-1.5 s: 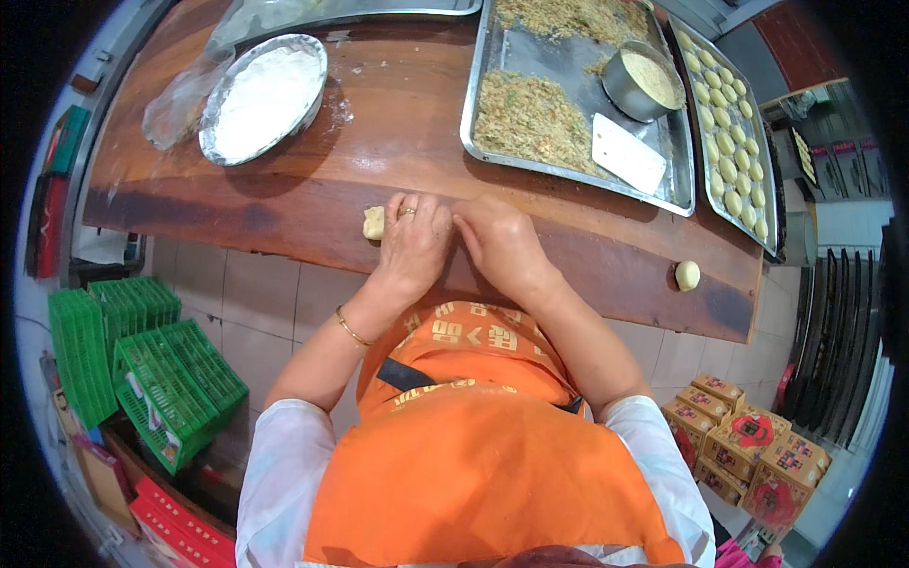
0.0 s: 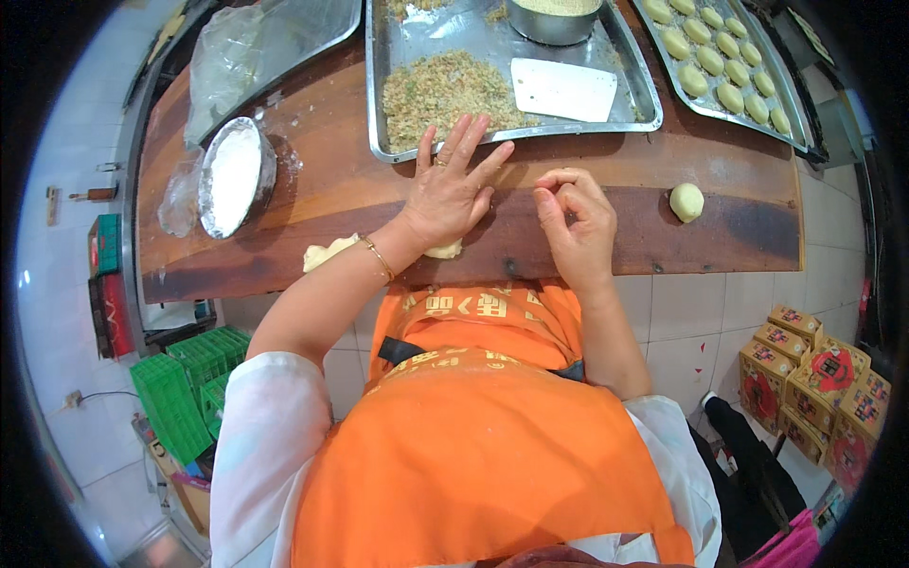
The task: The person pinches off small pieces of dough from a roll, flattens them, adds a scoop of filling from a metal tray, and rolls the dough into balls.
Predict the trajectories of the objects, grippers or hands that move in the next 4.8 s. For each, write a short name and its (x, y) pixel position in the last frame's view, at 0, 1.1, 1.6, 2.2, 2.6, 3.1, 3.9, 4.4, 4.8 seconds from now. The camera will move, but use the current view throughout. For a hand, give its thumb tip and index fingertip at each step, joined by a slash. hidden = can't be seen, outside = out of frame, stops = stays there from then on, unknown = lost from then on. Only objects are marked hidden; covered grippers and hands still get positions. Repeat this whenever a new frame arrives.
round piece of pastry dough: (445, 248) hidden hidden hidden hidden hidden hidden hidden (478, 234)
handful of brown filling: hidden hidden (459, 87) (467, 70) (494, 69) (494, 69) (486, 69) (499, 76) (494, 57)
left hand: (487, 193)/(513, 150) (516, 232)/(522, 179) (517, 228)/(523, 176) (514, 222)/(512, 173) (524, 225)/(523, 174) (524, 219)/(522, 169) (526, 222)/(523, 172) (521, 218)/(514, 167) (475, 233)/(471, 202)
right hand: (540, 196)/(551, 214) (411, 109)/(419, 73) (459, 127)/(457, 95) (463, 43)/(455, 61) (479, 37)/(487, 64) (480, 33)/(485, 63) (489, 21)/(476, 48) (502, 25)/(495, 55) (504, 23)/(484, 35)

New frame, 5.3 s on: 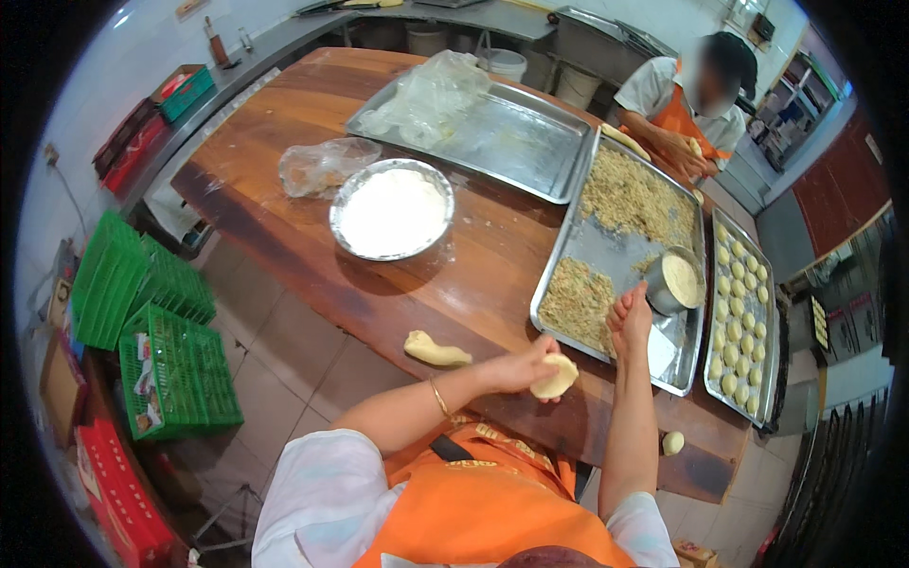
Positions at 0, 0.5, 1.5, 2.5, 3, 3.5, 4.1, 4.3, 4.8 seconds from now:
round piece of pastry dough: (554, 376) (564, 349) (582, 291) (580, 298) (570, 309) (572, 302) (548, 317) stops
handful of brown filling: (616, 315) (599, 289) (584, 292) (574, 306) (569, 312) (559, 314) (546, 317) stops
left hand: (558, 370)/(558, 370) (589, 276)/(600, 276) (551, 247)/(589, 262) (570, 268)/(580, 277) (571, 279)/(583, 280) (558, 278)/(580, 279) (546, 293)/(564, 301) stops
right hand: (636, 283)/(624, 300) (599, 294)/(608, 265) (589, 300)/(597, 293) (577, 300)/(582, 274) (592, 300)/(605, 270) (575, 304)/(585, 274) (681, 270)/(677, 263) (697, 267)/(691, 258) (697, 269)/(693, 271)

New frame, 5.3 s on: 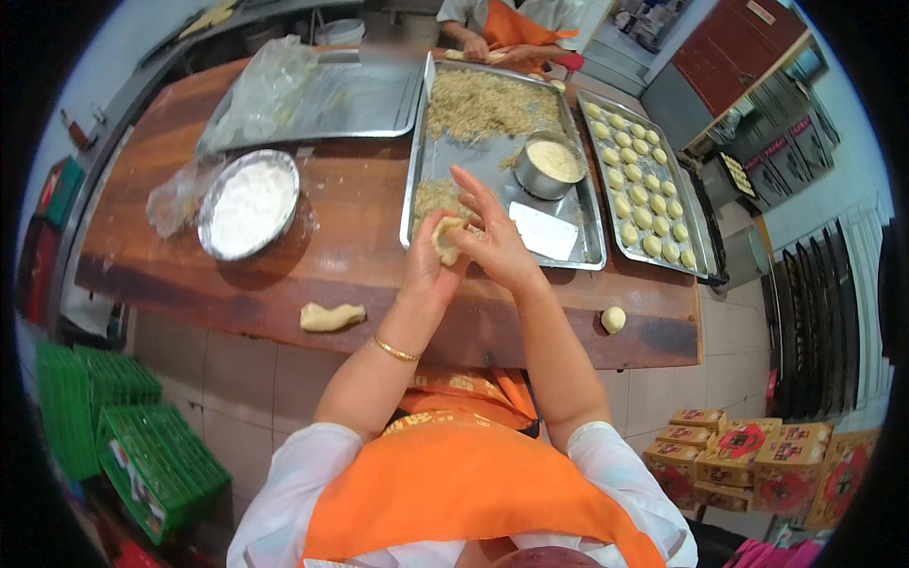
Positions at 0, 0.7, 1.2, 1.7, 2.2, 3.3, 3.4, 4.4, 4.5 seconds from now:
round piece of pastry dough: (447, 240) (459, 248) (476, 248) (480, 252) (522, 243) (503, 260) (513, 257) (506, 268) (511, 262)
left hand: (433, 210)/(447, 212) (443, 208)/(462, 211) (459, 219)/(483, 216) (455, 227)/(483, 225) (495, 236)/(505, 216) (487, 242)/(504, 242) (496, 239)/(509, 237) (495, 247)/(515, 262) (500, 255)/(506, 259)
right hand: (454, 230)/(456, 171) (450, 252)/(435, 208) (449, 245)/(455, 201) (462, 239)/(452, 226) (507, 224)/(476, 235) (506, 238)/(466, 230) (515, 235)/(474, 231) (535, 241)/(472, 226) (532, 229)/(471, 239)

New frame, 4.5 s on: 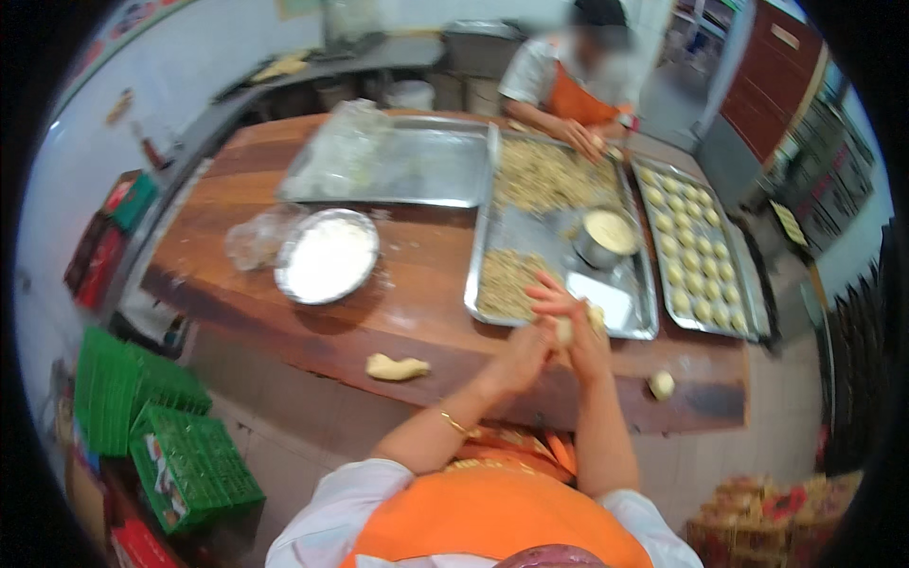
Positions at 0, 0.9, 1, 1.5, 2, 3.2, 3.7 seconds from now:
round piece of pastry dough: (565, 331) (538, 334) (537, 332) (520, 320) (516, 327) (472, 370) (472, 370)
small scrap of dough: hidden (567, 322) (567, 324) (554, 321) (548, 335) (509, 373) (509, 373)
left hand: (556, 324)/(562, 327) (523, 304)/(544, 316) (523, 304)/(540, 315) (499, 303)/(526, 312) (502, 303)/(525, 306) (468, 342)/(465, 325) (477, 323)/(461, 291)
right hand: (584, 302)/(530, 308) (537, 318)/(551, 317) (539, 322)/(551, 320) (542, 326)/(544, 313) (538, 334)/(537, 325) (555, 369)/(548, 349) (559, 383)/(553, 375)

